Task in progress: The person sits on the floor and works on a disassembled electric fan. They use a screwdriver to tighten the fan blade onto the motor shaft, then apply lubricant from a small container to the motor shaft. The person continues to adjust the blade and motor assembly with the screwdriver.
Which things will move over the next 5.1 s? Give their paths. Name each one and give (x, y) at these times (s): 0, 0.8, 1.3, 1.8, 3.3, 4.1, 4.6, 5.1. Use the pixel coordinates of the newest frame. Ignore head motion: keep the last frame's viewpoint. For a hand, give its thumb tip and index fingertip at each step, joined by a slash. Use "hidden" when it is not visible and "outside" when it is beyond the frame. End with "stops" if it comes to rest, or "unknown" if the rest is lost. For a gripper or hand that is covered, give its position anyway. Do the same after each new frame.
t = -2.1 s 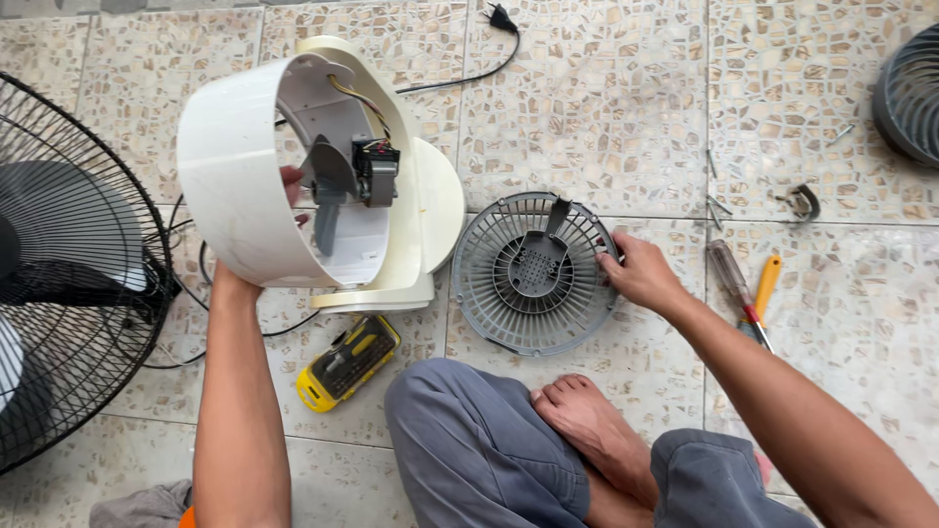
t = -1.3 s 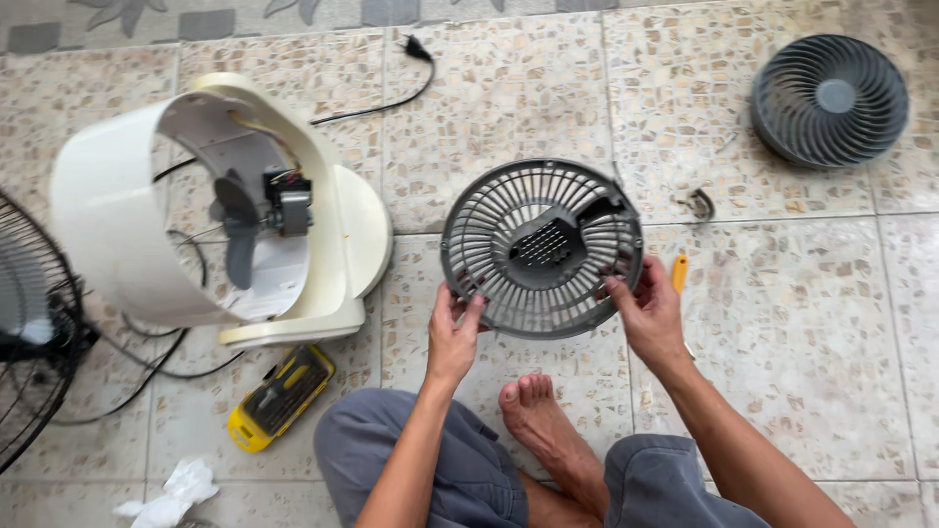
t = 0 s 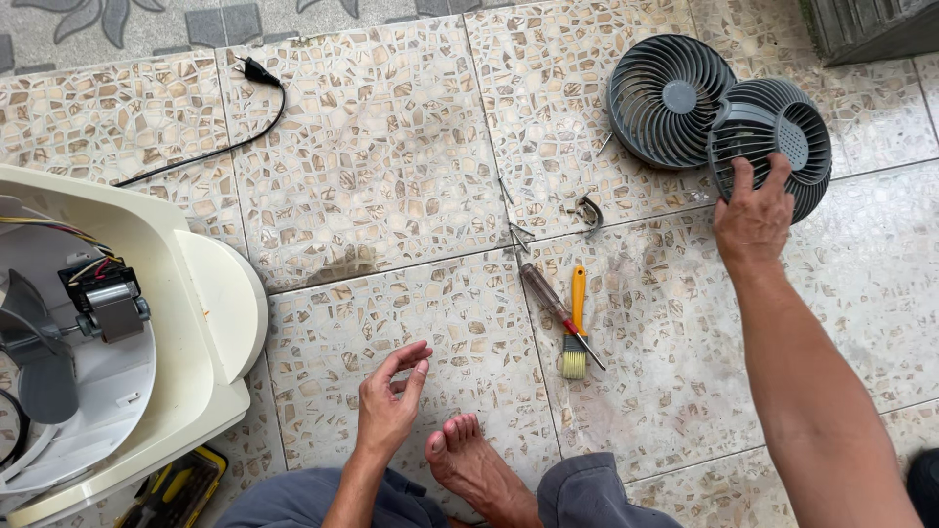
gray domed rear fan grille: (769, 150) (769, 171) stops
white and cream fan body: (110, 337) (110, 337) (110, 337) (110, 337) (131, 383) (96, 424) stops
fan motor with gray three-blade propeller: (70, 326) (70, 326) (70, 326) (70, 326) (187, 375) (254, 426) (281, 458) (340, 403)
bunch of long metal screws: (516, 230) (514, 235) (547, 217) (551, 244) stops
left hand: (423, 364)/(424, 343) (525, 256)/(515, 199) (543, 235)/(541, 214) (280, 493)/(219, 497) (189, 509)/outside (204, 513)/(232, 469) (337, 454)/(300, 385) (337, 394)/(380, 351)
right hand: (720, 202)/(742, 159) (592, 175)/(597, 160) (554, 230)/(557, 202) (476, 339)/(468, 302) (254, 346)/(271, 316) (325, 373)/(326, 344) (350, 397)/(331, 324) (364, 398)/(360, 322)

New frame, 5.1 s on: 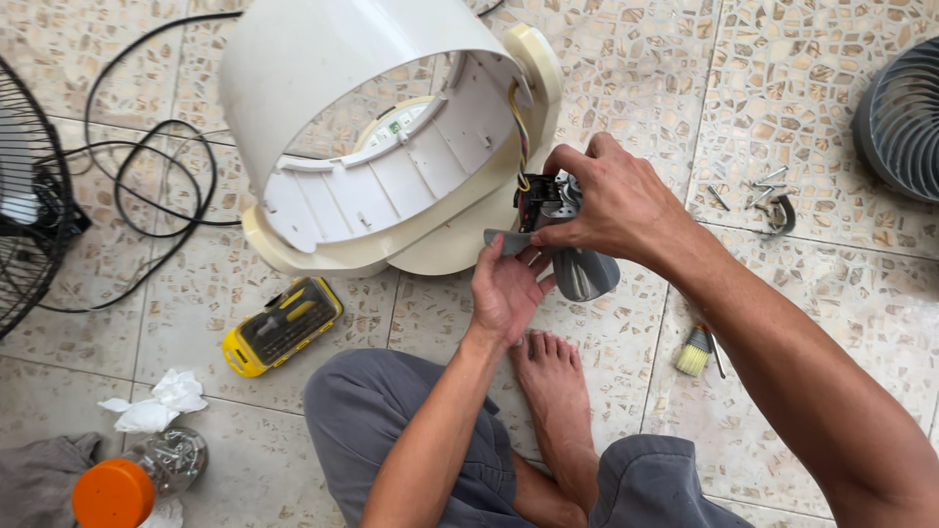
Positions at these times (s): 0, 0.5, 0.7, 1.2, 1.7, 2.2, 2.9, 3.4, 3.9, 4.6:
fan motor with gray three-blade propeller: (558, 227) (554, 230) (549, 226) (541, 233) (551, 240) (528, 222) (519, 233) (515, 231) (510, 229) (504, 229)
screwdriver with clear and red handle: (717, 356) (717, 356) (717, 356) (717, 356) (705, 316) (694, 282) (661, 387) (621, 369) (629, 371) (623, 388)
left hand: (496, 238)/(538, 221) (514, 256)/(529, 231) (521, 257)/(528, 233) (558, 272)/(542, 244) (575, 277)/(557, 233) (552, 250)/(537, 209) (540, 251)/(534, 213) (532, 248)/(531, 210) (531, 246)/(531, 210) (525, 244)/(526, 212)
right hand: (538, 246)/(554, 180) (547, 227)/(571, 180) (555, 218)/(570, 176) (563, 203)/(553, 203) (612, 181)/(581, 195) (692, 293)/(715, 277) (677, 399)/(742, 403) (646, 357)/(700, 344) (652, 364)/(696, 344) (653, 351)/(705, 343)

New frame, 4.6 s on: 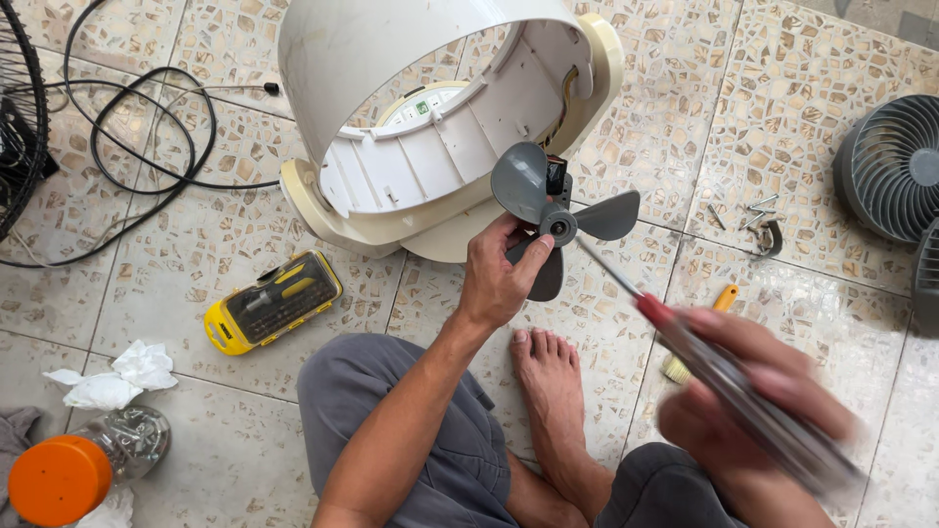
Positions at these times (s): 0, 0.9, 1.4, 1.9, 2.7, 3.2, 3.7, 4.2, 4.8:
fan motor with gray three-blade propeller: (555, 213) (551, 209) (551, 211) (548, 208) (541, 207) (543, 208) (544, 209) (534, 209) (521, 208)
screwdriver with clear and red handle: (704, 359) (704, 342) (656, 326) (677, 325) (657, 307) (637, 304) (619, 312) (598, 319) (630, 325)
left hand: (545, 238)/(547, 208) (540, 234)/(543, 204) (539, 234)/(543, 208) (534, 231)/(541, 206) (525, 236)/(536, 200) (534, 240)/(538, 202) (547, 244)/(538, 209) (560, 257)/(538, 208) (516, 238)/(512, 209)
right hand: (685, 342)/(743, 335) (668, 333)/(735, 316) (623, 316)/(681, 298) (648, 321)/(710, 309) (638, 314)/(696, 300) (619, 316)/(676, 297) (607, 330)/(647, 308) (607, 366)/(598, 313) (637, 352)/(629, 308)

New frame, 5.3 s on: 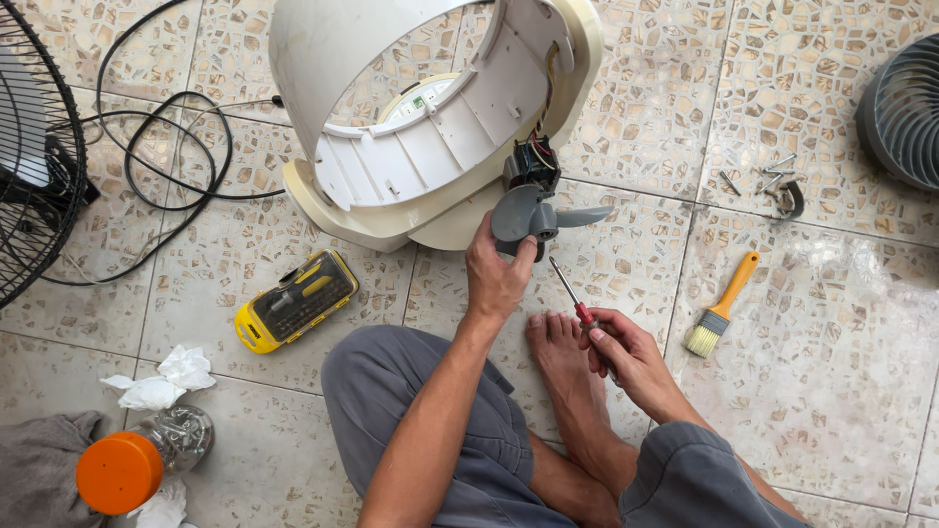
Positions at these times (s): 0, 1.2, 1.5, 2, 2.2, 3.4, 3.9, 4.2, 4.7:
screwdriver with clear and red handle: (587, 320) (670, 324) (605, 359) (587, 350) (581, 352) (594, 292) (587, 285) stops
left hand: (530, 238)/(519, 215) (594, 338)/(618, 320) (633, 374)/(621, 314) (614, 341)/(606, 285) (628, 361)/(608, 295) (506, 180)/(548, 188) (495, 185)/(548, 189) (519, 189)/(549, 191) (509, 185)/(544, 186)
right hand: (595, 330)/(580, 316) (664, 338)/(663, 310) (622, 378)/(611, 352) (589, 382)/(587, 356) (591, 379)/(580, 344) (606, 316)/(595, 271) (601, 314)/(591, 269) stops

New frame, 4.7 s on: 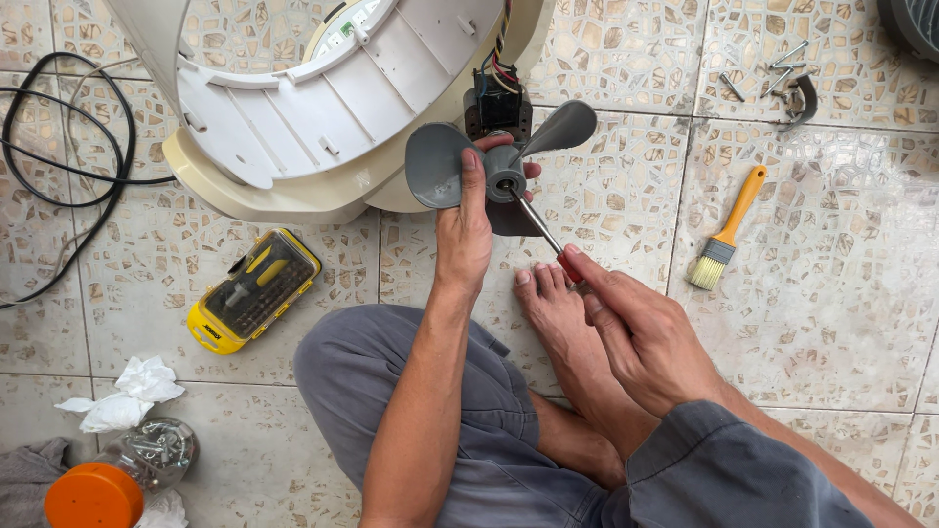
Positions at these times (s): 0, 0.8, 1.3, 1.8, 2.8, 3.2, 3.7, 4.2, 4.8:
screwdriver with clear and red handle: (571, 264) (560, 252) (549, 253) (541, 250) (585, 268) stops
left hand: (464, 152)/(510, 140) (480, 154)/(511, 146) (480, 161)/(508, 149) (481, 164)/(505, 153) (490, 194)/(513, 146) (504, 207)/(518, 143) (507, 202)/(518, 144) (523, 201)/(517, 143) (547, 204)/(517, 144)
right hand: (590, 304)/(571, 247) (583, 302)/(560, 239) (570, 298)/(551, 243) (560, 300)/(544, 240) (601, 306)/(586, 249) (610, 301)/(589, 251) (604, 294)/(583, 242) (604, 291)/(586, 244) (605, 298)/(590, 250)

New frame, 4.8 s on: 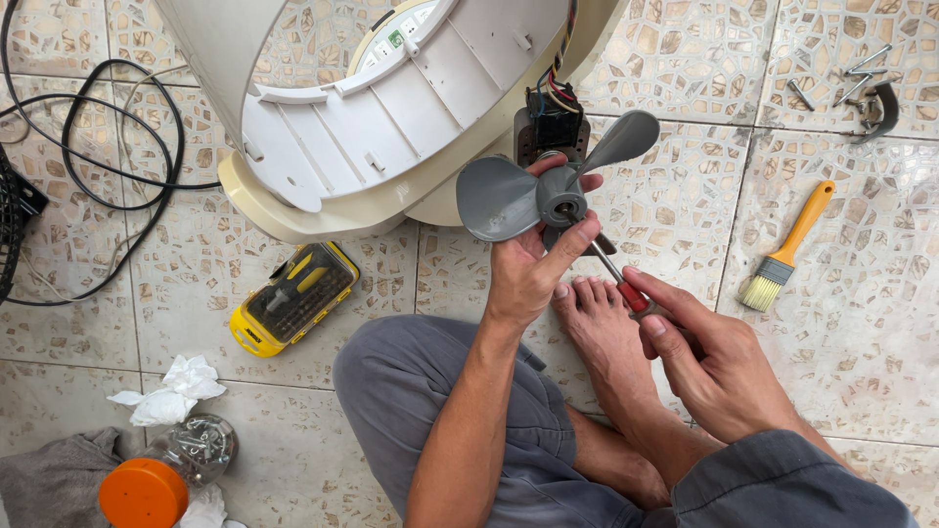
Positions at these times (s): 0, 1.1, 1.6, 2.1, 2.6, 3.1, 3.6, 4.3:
screwdriver with clear and red handle: (632, 296) (634, 287) (632, 286) (642, 283) (678, 246) (681, 236) (681, 248) (687, 257)
left hand: (592, 225)/(561, 160) (588, 229)/(562, 159) (601, 238)/(564, 164) (603, 238)/(566, 163) (611, 246)/(564, 159) (614, 256)/(567, 155) (602, 244)/(558, 154) (574, 278)/(551, 278)
right hand: (650, 324)/(634, 272) (650, 317)/(640, 260) (644, 315)/(636, 270) (649, 313)/(644, 263) (705, 297)/(673, 230) (752, 293)/(681, 229) (715, 294)/(685, 242) (683, 272)/(693, 246)

